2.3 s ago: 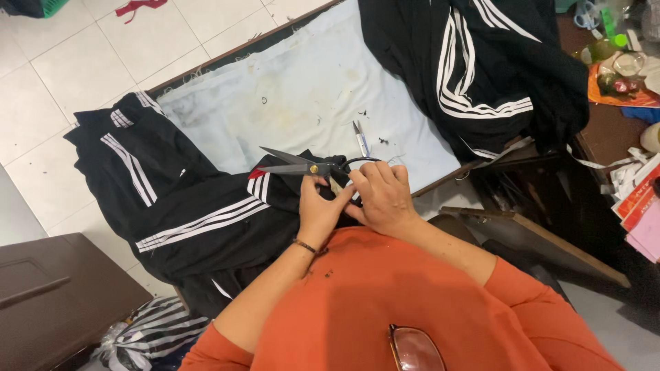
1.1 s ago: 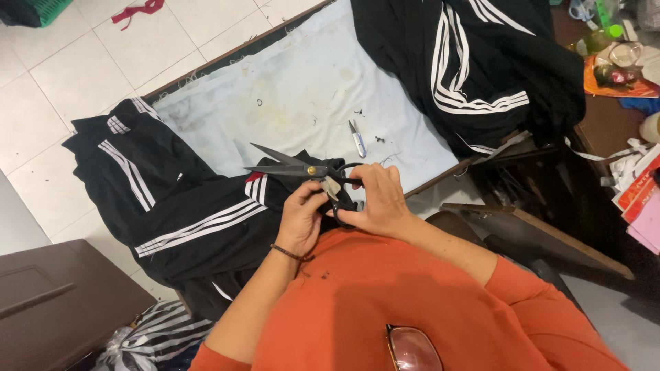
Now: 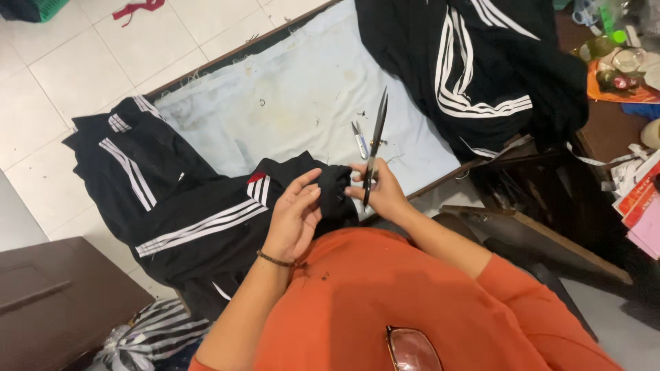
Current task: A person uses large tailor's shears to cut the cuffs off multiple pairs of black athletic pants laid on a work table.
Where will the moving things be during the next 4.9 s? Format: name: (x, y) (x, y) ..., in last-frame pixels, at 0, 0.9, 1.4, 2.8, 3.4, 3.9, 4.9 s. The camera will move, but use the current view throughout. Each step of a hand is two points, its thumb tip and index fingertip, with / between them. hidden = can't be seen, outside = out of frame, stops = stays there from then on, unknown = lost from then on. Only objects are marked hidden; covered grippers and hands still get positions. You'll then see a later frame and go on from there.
large black tailor's shears: (374, 147) (368, 179) (377, 188) (385, 198) (384, 196) (383, 196) (360, 151)
left hand: (316, 193)/(316, 174) (316, 178)/(308, 166) (334, 181)/(326, 167) (346, 184)/(337, 171) (356, 186)/(346, 168) (360, 191)/(344, 168) (351, 230)/(353, 229)
right hand: (344, 192)/(361, 170) (374, 220)/(395, 197) (388, 226)/(404, 209) (389, 235)/(411, 227) (393, 236)/(411, 226) (397, 239)/(407, 228) (336, 190)/(344, 181)

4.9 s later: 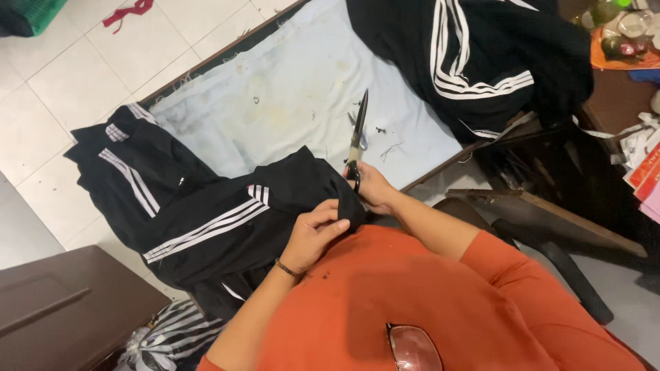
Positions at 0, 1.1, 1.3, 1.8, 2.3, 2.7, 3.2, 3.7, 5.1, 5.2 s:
large black tailor's shears: (357, 142) (374, 121) (392, 172) (403, 127) (389, 118) (382, 118) (397, 110) (428, 96) (409, 85) (409, 87)
left hand: (349, 224)/(352, 223) (319, 163)/(323, 160) (330, 164)/(324, 160) (366, 202)/(365, 187) (267, 198)/(264, 198) (159, 173)/(158, 167) (309, 201)/(296, 180) (278, 174)/(287, 179) (318, 157)/(331, 157) (319, 158)/(332, 156)
right hand: (335, 183)/(343, 174) (370, 176)/(391, 152) (398, 217)/(425, 193) (369, 170)/(389, 159) (371, 165)/(382, 152) (362, 167)/(375, 156) (364, 147)/(378, 144) (389, 128)/(403, 129) (381, 138)/(394, 127) (377, 133)/(395, 125)

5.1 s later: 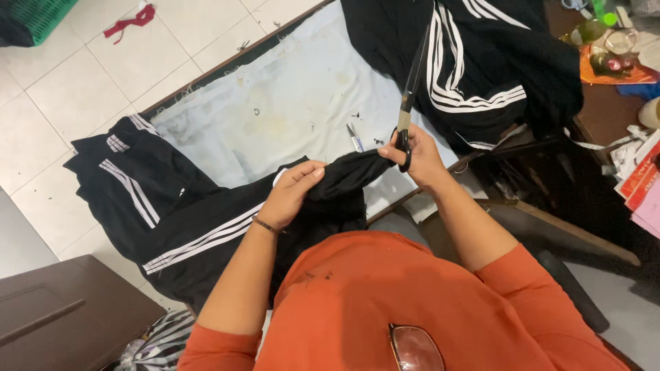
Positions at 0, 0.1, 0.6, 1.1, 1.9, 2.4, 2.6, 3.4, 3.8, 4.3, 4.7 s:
large black tailor's shears: (407, 100) (408, 103) (377, 130) (377, 123) (378, 114) (375, 120) (369, 127) (375, 196) (374, 192) (337, 161) (344, 188)
black track pants with white stripes: (232, 227) (233, 227) (231, 227) (229, 229) (228, 231) (229, 230) (226, 229) (224, 231) (223, 230) (223, 235) (220, 236)
left hand: (319, 170)/(332, 169) (321, 170)/(333, 169) (330, 178)/(339, 167) (335, 180)/(343, 167) (338, 186)/(340, 169) (346, 189)/(347, 178) (342, 192)/(341, 189) (306, 191)/(308, 189) (313, 198)/(316, 195) (302, 197)/(302, 197) (292, 198)/(295, 198)
right hand: (380, 151)/(393, 141) (376, 147)/(394, 138) (346, 183)/(365, 165) (357, 175)/(369, 166) (352, 179)/(364, 164) (350, 187)/(362, 167) (348, 191)/(360, 172) (397, 226)/(417, 208) (393, 220)/(407, 205) (333, 192)/(338, 178) (352, 229)/(366, 207)

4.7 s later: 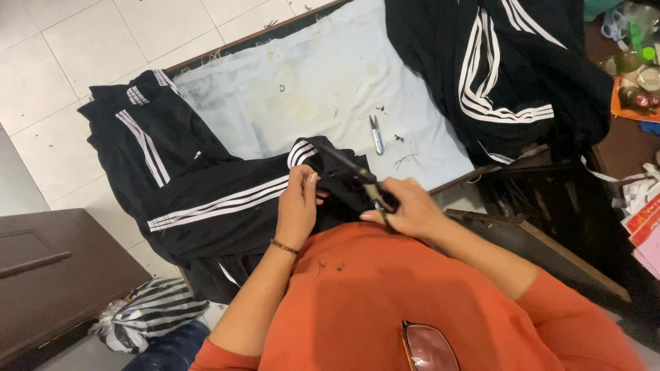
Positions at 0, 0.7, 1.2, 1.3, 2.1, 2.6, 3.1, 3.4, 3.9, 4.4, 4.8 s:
large black tailor's shears: (363, 176) (382, 195) (387, 185) (380, 170) (354, 158) (371, 183) (359, 169) (348, 117) (347, 95) (326, 63) (358, 140)
black track pants with white stripes: (233, 203) (236, 202) (235, 201) (233, 202) (235, 203) (228, 204) (244, 199) (238, 196) (244, 198) (247, 199) (256, 195)
left hand: (311, 177)/(313, 178) (321, 177)/(323, 178) (314, 172)/(317, 176) (313, 173)/(320, 177) (327, 181)/(328, 184) (284, 165)/(278, 160) (351, 250)/(339, 250) (363, 214)/(344, 201) (363, 195)/(333, 171) (311, 194)/(303, 185) (356, 185)/(313, 159)
right hand: (365, 218)/(382, 198) (402, 230)/(422, 213) (393, 221)/(412, 211) (378, 217)/(395, 203) (341, 203)/(350, 188) (360, 220)/(375, 209) (349, 208)/(360, 198) (325, 156)/(336, 151) (333, 163)/(334, 142) (337, 109)/(348, 96) (364, 183)/(367, 163)

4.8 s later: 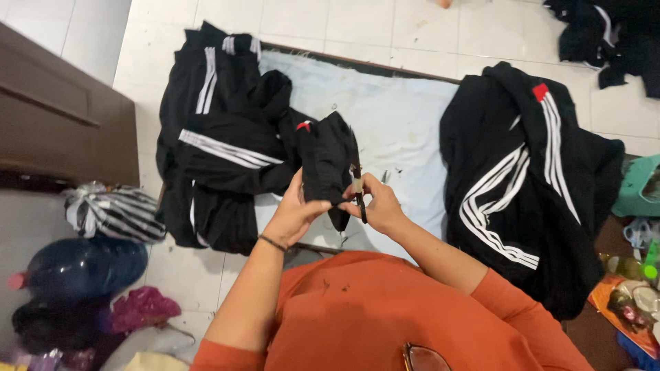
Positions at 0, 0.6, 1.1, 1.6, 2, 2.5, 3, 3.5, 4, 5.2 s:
large black tailor's shears: (357, 173) (379, 131) (376, 164) (389, 190) (398, 188) (405, 179) (388, 168) (379, 163) (405, 114) (416, 165)
black track pants with white stripes: (253, 160) (254, 159) (253, 157) (256, 149) (258, 153) (257, 151) (257, 154) (253, 155) (261, 156) (267, 154)
left hand: (331, 205)/(314, 164) (347, 217)/(325, 215) (291, 175)/(309, 167) (322, 166)/(310, 147) (332, 173)/(321, 154) (340, 176)/(331, 157) (335, 182)/(337, 174) (324, 192)/(328, 184) (324, 203)/(323, 218) (343, 167)/(333, 154)
right hand: (340, 208)/(352, 195) (341, 175)/(357, 168) (363, 199)/(371, 193) (392, 214)/(415, 210) (406, 209)/(426, 203) (399, 211)/(419, 207) (354, 203)/(373, 190) (355, 198)/(373, 182) (384, 156)/(392, 155) (396, 197)/(417, 196)

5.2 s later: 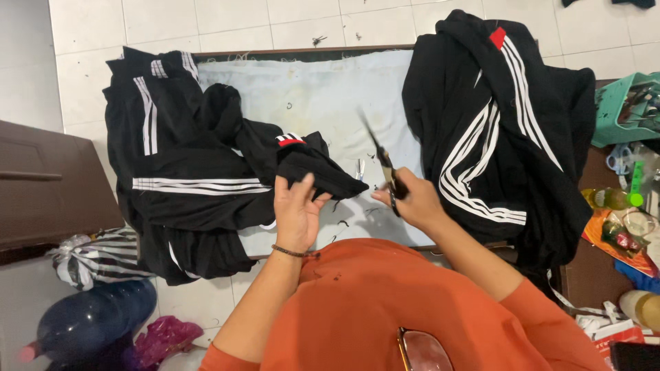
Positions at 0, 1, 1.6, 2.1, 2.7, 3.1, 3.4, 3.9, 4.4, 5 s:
large black tailor's shears: (383, 158) (376, 197) (373, 198) (369, 196) (369, 191) (377, 144) (397, 122) (396, 114) (359, 107) (373, 115)
left hand: (308, 178)/(295, 167) (335, 181)/(325, 176) (340, 188)/(327, 178) (345, 192)/(326, 175) (346, 195)/(320, 173) (337, 190)/(325, 176) (316, 190)/(317, 185) (309, 219)/(309, 209) (335, 186)/(337, 192) (339, 177)/(340, 177)
right hand: (369, 196)/(392, 188) (386, 232)/(408, 225) (379, 234)/(401, 224) (374, 232)/(398, 223) (373, 226)/(394, 220) (348, 186)/(364, 173) (360, 166)/(382, 155) (366, 162)/(376, 149) (352, 147)/(368, 135) (355, 169)/(366, 152)

